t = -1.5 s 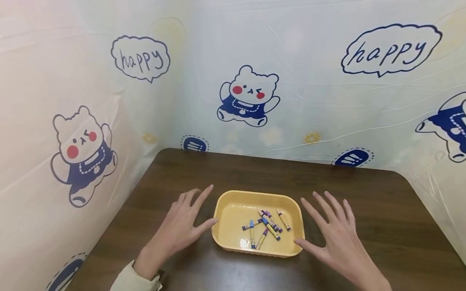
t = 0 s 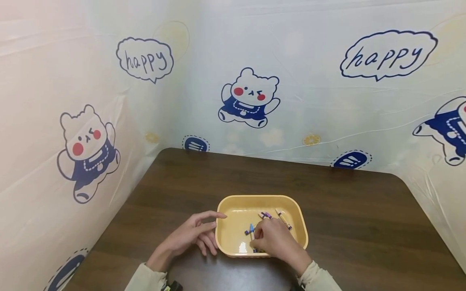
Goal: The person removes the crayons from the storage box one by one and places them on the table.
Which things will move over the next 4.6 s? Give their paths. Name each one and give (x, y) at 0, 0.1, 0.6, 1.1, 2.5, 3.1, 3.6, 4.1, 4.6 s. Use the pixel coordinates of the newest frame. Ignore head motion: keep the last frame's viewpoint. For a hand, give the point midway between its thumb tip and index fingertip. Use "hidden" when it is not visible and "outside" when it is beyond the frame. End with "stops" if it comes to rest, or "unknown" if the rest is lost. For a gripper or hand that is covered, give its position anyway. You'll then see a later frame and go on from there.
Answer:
light blue crayon: (253, 236) (252, 237) (254, 233) (257, 225) (289, 221) (320, 224) (317, 238) (315, 244) (313, 244)
right hand: (249, 243) (249, 244) (250, 236) (254, 229) (283, 226) (312, 227) (310, 241) (308, 245) (307, 244)

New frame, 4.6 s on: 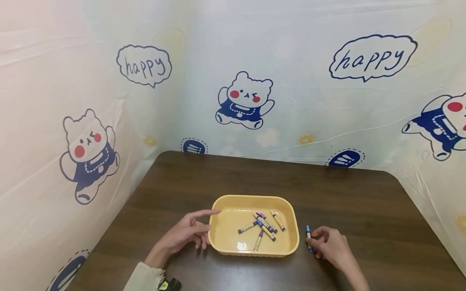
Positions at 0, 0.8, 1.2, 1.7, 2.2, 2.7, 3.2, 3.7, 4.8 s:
pale pink crayon: (264, 223) (264, 223) (264, 223) (264, 223) (259, 219) (261, 219) (262, 221) (265, 214) (306, 208)
right hand: (304, 240) (313, 228) (301, 222) (270, 220) (254, 221) (258, 225) (260, 226) (262, 218) (302, 212)

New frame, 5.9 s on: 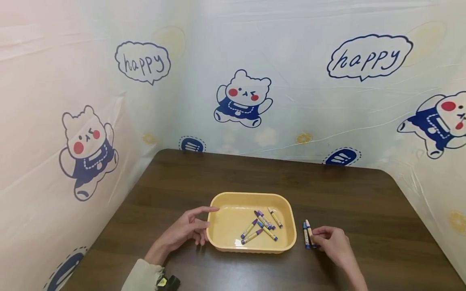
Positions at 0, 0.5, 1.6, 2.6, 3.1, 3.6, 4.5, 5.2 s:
right hand: (305, 236) (306, 238) (306, 230) (280, 210) (266, 219) (265, 225) (265, 225) (263, 215)

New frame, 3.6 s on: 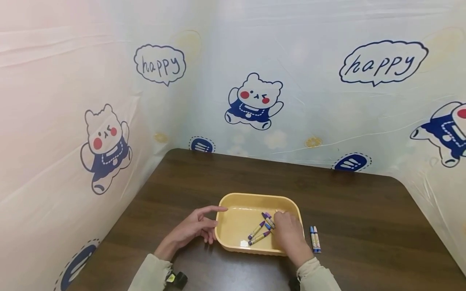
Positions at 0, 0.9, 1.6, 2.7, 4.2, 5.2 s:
pale peach crayon: hidden hidden (277, 214) (284, 208) (322, 232) (321, 237)
right hand: (273, 227) (273, 226) (271, 216) (278, 206) (314, 231) (314, 237)

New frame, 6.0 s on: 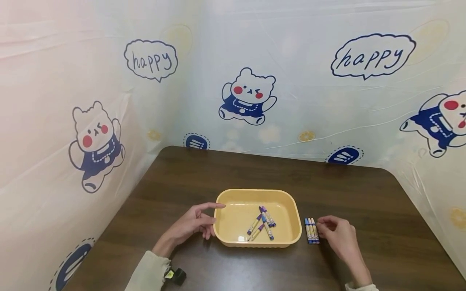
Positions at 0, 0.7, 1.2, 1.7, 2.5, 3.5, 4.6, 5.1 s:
blue crayon: (268, 227) (268, 227) (268, 227) (266, 224) (266, 223) (263, 214) (270, 211) (285, 214)
right hand: (310, 223) (288, 214) (263, 221) (261, 229) (263, 227) (256, 218) (261, 211) (277, 215)

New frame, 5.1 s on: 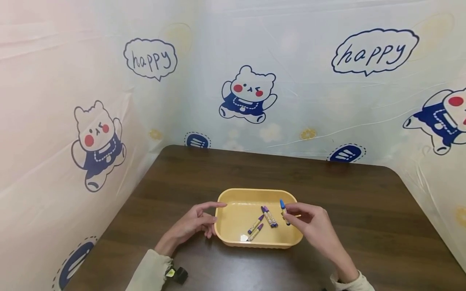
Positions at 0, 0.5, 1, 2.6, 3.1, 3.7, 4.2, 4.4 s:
blue crayon: (285, 213) (299, 214) (319, 212) (320, 230) stops
right hand: (276, 214) (290, 215) (312, 214) (315, 232) (315, 231) (316, 227) (310, 218) (301, 212)

